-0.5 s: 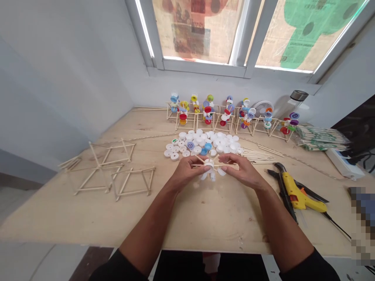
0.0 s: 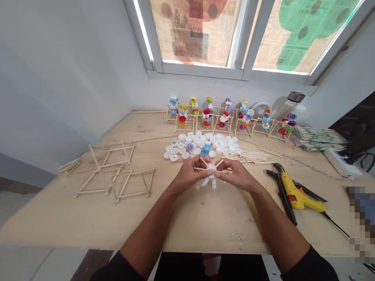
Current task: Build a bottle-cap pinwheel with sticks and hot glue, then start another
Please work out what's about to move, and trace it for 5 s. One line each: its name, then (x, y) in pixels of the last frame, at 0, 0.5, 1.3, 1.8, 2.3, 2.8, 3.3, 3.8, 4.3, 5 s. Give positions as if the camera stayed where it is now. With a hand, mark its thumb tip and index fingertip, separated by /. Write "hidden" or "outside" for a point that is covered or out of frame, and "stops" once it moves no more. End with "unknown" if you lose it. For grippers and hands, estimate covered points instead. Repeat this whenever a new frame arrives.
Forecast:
stick and bottle-cap pinwheel: (211, 169) (212, 164) (213, 164) (212, 163) (211, 163) (194, 153) (189, 152) (191, 153) (207, 163) (209, 164)
left hand: (214, 172)/(210, 163) (212, 170)/(209, 162) (211, 170)/(209, 166) (212, 170)/(208, 164) (213, 169)/(209, 165) (196, 155)/(192, 154) (191, 153)/(188, 152) (194, 154)/(190, 154) (209, 165)/(204, 164) (211, 167)/(208, 162)
right hand: (214, 175)/(216, 175) (214, 170)/(215, 164) (215, 167)/(215, 163) (214, 166)/(215, 162) (213, 168)/(214, 163) (223, 160)/(222, 157) (212, 163)/(212, 161) (216, 174)/(214, 166) (214, 168)/(214, 161) (221, 166)/(219, 161)

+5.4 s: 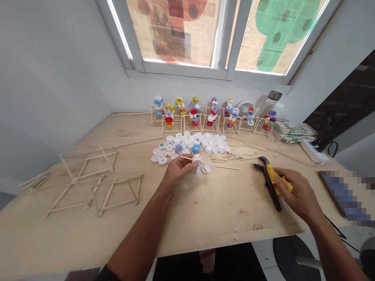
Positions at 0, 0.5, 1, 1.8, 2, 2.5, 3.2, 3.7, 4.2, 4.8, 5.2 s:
stick and bottle-cap pinwheel: (197, 160) (194, 159) (194, 160) (188, 155) (189, 155) (190, 155) (191, 156) stops
yellow hot glue gun: (278, 179) (277, 181) (273, 176) (226, 164) stops
left hand: (198, 165)/(193, 159) (197, 163)/(191, 158) (197, 163)/(191, 158) (191, 158)/(184, 154) (191, 158)/(184, 154) (192, 159)/(185, 155) (193, 160)/(187, 154) (195, 160)/(187, 155) stops
right hand: (277, 181)/(272, 171) (288, 190)/(279, 178) (266, 180)/(264, 176) (217, 168)/(216, 165) (217, 169)/(215, 166) stops

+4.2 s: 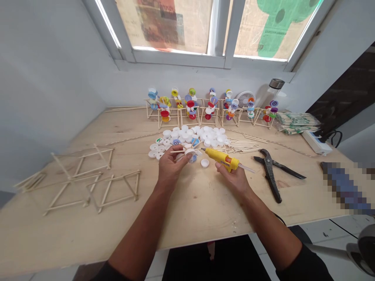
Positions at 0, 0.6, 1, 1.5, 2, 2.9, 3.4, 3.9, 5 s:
stick and bottle-cap pinwheel: (190, 152) (190, 152) (190, 152) (191, 152) (191, 152) (185, 149) (179, 146) (178, 147) (173, 147)
yellow hot glue gun: (223, 158) (223, 158) (224, 158) (224, 159) (224, 159) (224, 158) (233, 161) (280, 174) (279, 178)
left hand: (193, 156)/(185, 151) (193, 156)/(185, 150) (194, 156)/(186, 151) (194, 156)/(186, 151) (193, 156)/(185, 150) (189, 153)/(181, 149) (181, 150)/(174, 147) (181, 150)/(175, 147) (175, 148)/(169, 146)
right hand: (216, 163)/(214, 161) (216, 163)/(215, 162) (216, 163)/(215, 162) (216, 163)/(215, 161) (216, 163)/(215, 160) (216, 164)/(217, 163) (231, 167)/(232, 167) (284, 182)/(279, 171) (204, 166)/(203, 160)

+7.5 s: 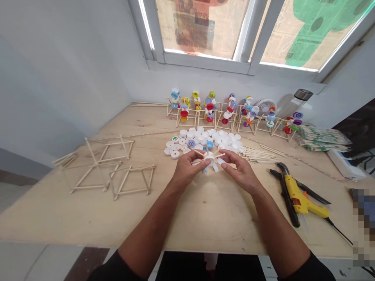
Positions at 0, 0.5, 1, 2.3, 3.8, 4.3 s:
stick and bottle-cap pinwheel: (209, 158) (215, 167) (218, 160) (213, 160) (184, 144) (188, 147)
white bottle cap: hidden hidden hidden hidden (217, 148) (217, 158)
left hand: (211, 162)/(207, 159) (217, 171)/(214, 166) (215, 166)/(212, 152) (213, 166)/(210, 158) (187, 146)/(180, 142) (191, 148)/(185, 144)
right hand: (221, 165)/(218, 151) (221, 167)/(219, 151) (220, 164)/(220, 152) (219, 165)/(217, 157) (216, 150)/(217, 145) (217, 162)/(216, 157)

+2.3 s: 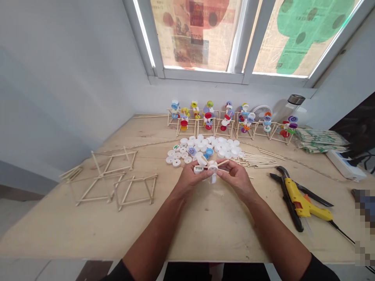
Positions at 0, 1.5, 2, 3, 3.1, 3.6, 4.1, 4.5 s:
stick and bottle-cap pinwheel: (212, 166) (185, 153) (188, 155) (202, 159) (202, 159) (200, 160) (185, 153) (178, 152)
white bottle cap: hidden (216, 154) (217, 165) (214, 170) stops
white bottle cap: hidden hidden hidden (222, 166) (222, 166) (223, 169) (219, 183) (219, 184)
left hand: (213, 172)/(210, 165) (187, 154)/(181, 151) (190, 156)/(185, 153) (203, 163)/(199, 155) (204, 163)/(199, 155) (203, 164)/(198, 157) (187, 155)/(184, 153) (180, 152)/(178, 153)
right hand: (218, 171)/(217, 164) (215, 156)/(217, 152) (217, 168)/(216, 164) (221, 171)/(219, 162) (220, 171)/(219, 161) (221, 174)/(219, 167) (222, 186)/(218, 181) (212, 167)/(210, 165)

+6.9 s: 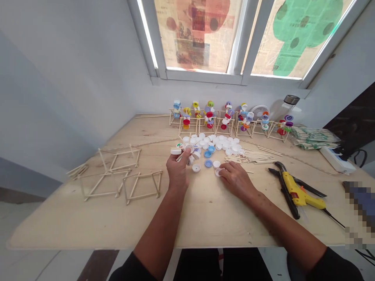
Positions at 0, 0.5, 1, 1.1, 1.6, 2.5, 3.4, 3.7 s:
right hand: (222, 174)/(219, 176) (197, 182)/(197, 183) (229, 190)/(223, 186) (228, 189)/(221, 184) (231, 164)/(227, 160) (219, 156)/(213, 151) (211, 157)/(206, 151) (212, 152)/(208, 149)

